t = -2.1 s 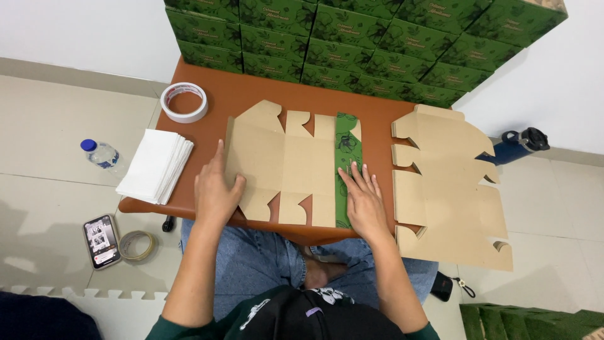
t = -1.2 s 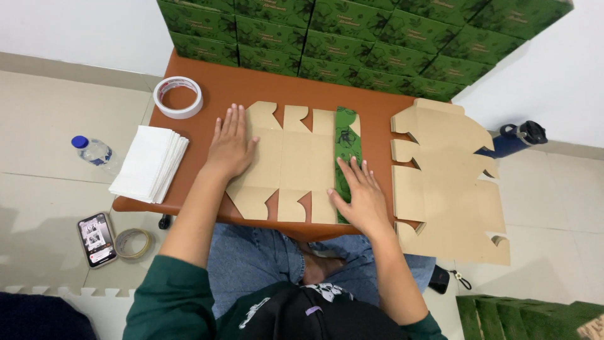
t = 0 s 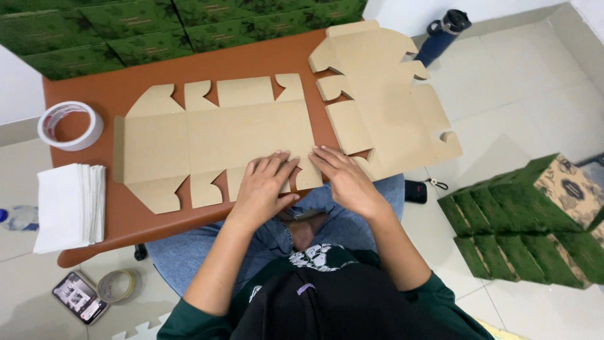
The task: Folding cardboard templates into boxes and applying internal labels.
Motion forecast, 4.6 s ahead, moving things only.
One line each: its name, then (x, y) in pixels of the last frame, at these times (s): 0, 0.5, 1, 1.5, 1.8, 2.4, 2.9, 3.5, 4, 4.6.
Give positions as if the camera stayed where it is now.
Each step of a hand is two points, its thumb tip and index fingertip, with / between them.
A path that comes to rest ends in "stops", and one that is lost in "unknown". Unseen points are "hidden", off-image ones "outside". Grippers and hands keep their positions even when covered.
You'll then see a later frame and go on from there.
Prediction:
green and brown cardboard box template: (217, 140) (228, 135) (219, 139) (216, 138) (214, 141) (214, 144) (212, 140) (211, 136) (201, 134) (209, 135)
left hand: (296, 198)/(297, 162) (302, 154)/(294, 148) (301, 175)/(294, 142) (283, 162)/(285, 129) (275, 167)/(276, 130) (291, 205)/(276, 158) (249, 181)/(248, 163) (236, 154)/(238, 148) (198, 187)/(193, 159) (216, 193)/(205, 165)
right hand: (333, 176)/(308, 157) (316, 156)/(317, 139) (318, 146)/(317, 117) (292, 171)/(293, 143) (291, 165)/(283, 142) (288, 163)/(281, 135) (281, 178)/(274, 154) (273, 154)/(255, 138) (217, 183)/(204, 164) (224, 173)/(226, 161)

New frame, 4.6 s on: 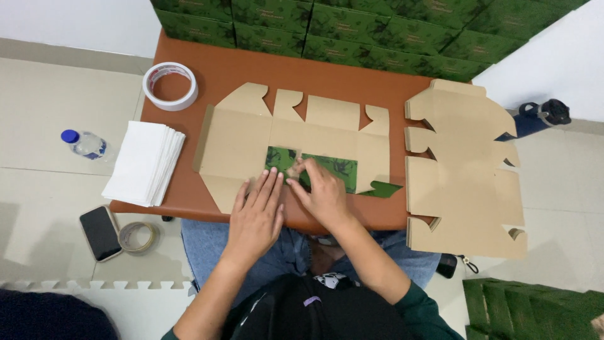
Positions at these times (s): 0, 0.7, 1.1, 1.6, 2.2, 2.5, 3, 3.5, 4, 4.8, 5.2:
green and brown cardboard box template: (294, 146) (294, 149) (296, 155) (300, 154) (301, 156) (303, 154) (291, 156) (291, 158) (293, 155) (289, 158) (287, 157)
left hand: (281, 205)/(283, 176) (280, 215)/(269, 177) (230, 214)/(207, 189) (263, 180)/(245, 153) (261, 150)/(252, 118) (266, 144)/(250, 118) (302, 167)/(276, 140) (303, 168)/(278, 139) (304, 168)/(279, 139) (314, 175)/(279, 138) (304, 173)/(289, 142)
right hand: (290, 185)/(297, 175) (272, 197)/(267, 168) (269, 206)/(269, 172) (270, 208)/(269, 172) (301, 239)/(294, 208) (312, 237)/(307, 202) (346, 210)/(375, 179) (339, 229)/(342, 201) (345, 208)/(346, 186) (339, 209)/(328, 189) (314, 183)/(307, 156)

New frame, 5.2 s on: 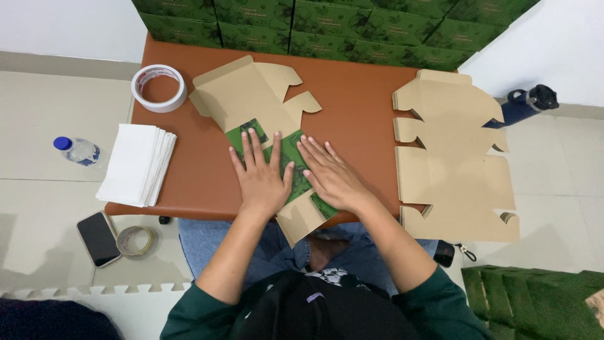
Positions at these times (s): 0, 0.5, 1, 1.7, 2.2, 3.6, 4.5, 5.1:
green and brown cardboard box template: (277, 149) (276, 150) (274, 149) (272, 150) (272, 151) (281, 156) (298, 136) (297, 134)
left hand: (294, 164)/(278, 134) (294, 167)/(266, 131) (293, 167)/(271, 133) (293, 165)/(270, 135) (293, 164)/(271, 134) (296, 170)/(276, 139) (308, 177)/(312, 151) (314, 170)/(315, 168)
right hand: (304, 173)/(296, 147) (297, 153)/(297, 113) (286, 144)/(282, 117) (276, 122)/(275, 88) (243, 95)/(244, 70) (369, 163)/(341, 152) (406, 203)/(399, 171) (367, 191)/(361, 187)

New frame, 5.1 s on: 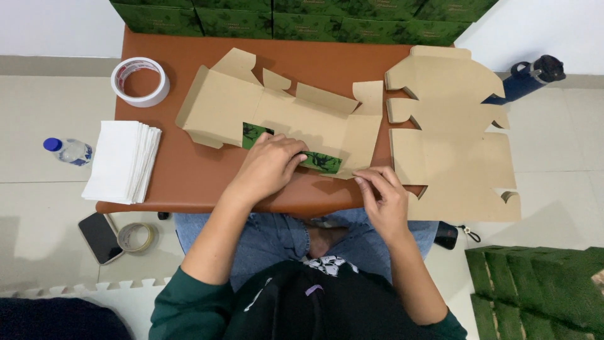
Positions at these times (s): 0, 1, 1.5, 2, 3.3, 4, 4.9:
green and brown cardboard box template: (283, 121) (276, 119) (280, 127) (301, 137) (294, 126) (295, 123) (291, 121)
left hand: (303, 158)/(304, 155) (303, 159)/(308, 161) (316, 182)/(318, 186) (267, 177)/(273, 187) (277, 187)/(271, 189) (285, 175)/(284, 174) (288, 177)/(287, 176)
right hand: (358, 176)/(352, 172) (334, 173)/(327, 171) (378, 162)/(364, 147) (373, 207)/(359, 209) (299, 172)/(298, 170) (352, 142)/(342, 135) (312, 158)/(307, 162)

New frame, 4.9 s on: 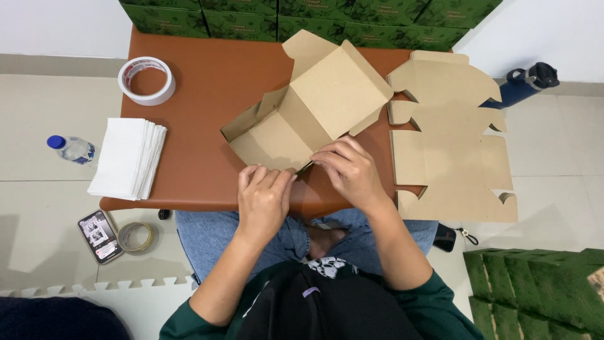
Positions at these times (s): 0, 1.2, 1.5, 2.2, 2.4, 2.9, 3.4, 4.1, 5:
green and brown cardboard box template: (297, 121) (297, 122) (292, 113) (289, 115) (288, 115) (291, 114) (287, 117) (282, 113) (274, 114)
left hand: (294, 176)/(293, 175) (250, 143)/(267, 135) (253, 131)/(257, 132) (257, 142)/(259, 138) (259, 143)/(265, 142) (269, 149)/(274, 146) (269, 152)/(276, 156) (256, 143)/(259, 138) (260, 155)/(262, 152)
right hand: (317, 157)/(313, 161) (270, 195)/(270, 178) (288, 182)/(287, 167) (289, 177)/(286, 171) (287, 177)/(284, 172) (284, 177)/(280, 170) (282, 178)/(278, 170) (282, 175)/(279, 167) (281, 179)/(277, 174)

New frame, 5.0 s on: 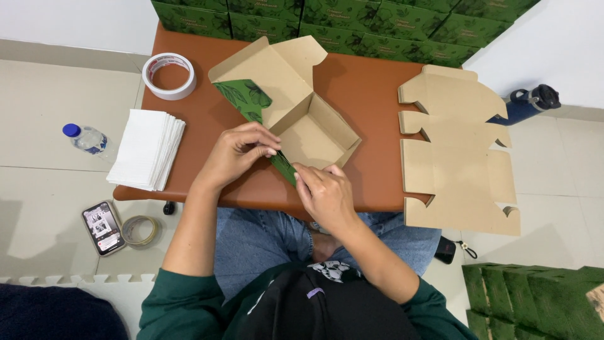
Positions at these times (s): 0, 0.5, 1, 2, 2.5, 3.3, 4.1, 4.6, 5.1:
green and brown cardboard box template: (293, 113) (300, 114) (322, 112) (320, 107) stops
white paper sheet: (138, 149) (138, 149) (138, 149) (138, 149) (158, 152) (160, 148) (332, 130) (333, 137) (332, 137)
left hand: (279, 152)/(282, 149) (273, 155)/(283, 139) (298, 173)/(297, 158) (180, 180)/(126, 149) (188, 179)/(143, 149) (160, 166)/(111, 152) (288, 125)/(283, 90) (301, 125)/(311, 123) (298, 129)/(306, 123)
right hand: (297, 176)/(293, 171) (303, 191)/(302, 153) (345, 168)/(339, 162) (166, 149)/(160, 116) (181, 136)/(178, 122) (214, 116)/(212, 110) (339, 127)/(359, 87) (343, 126)/(339, 131) (342, 121)/(342, 124)

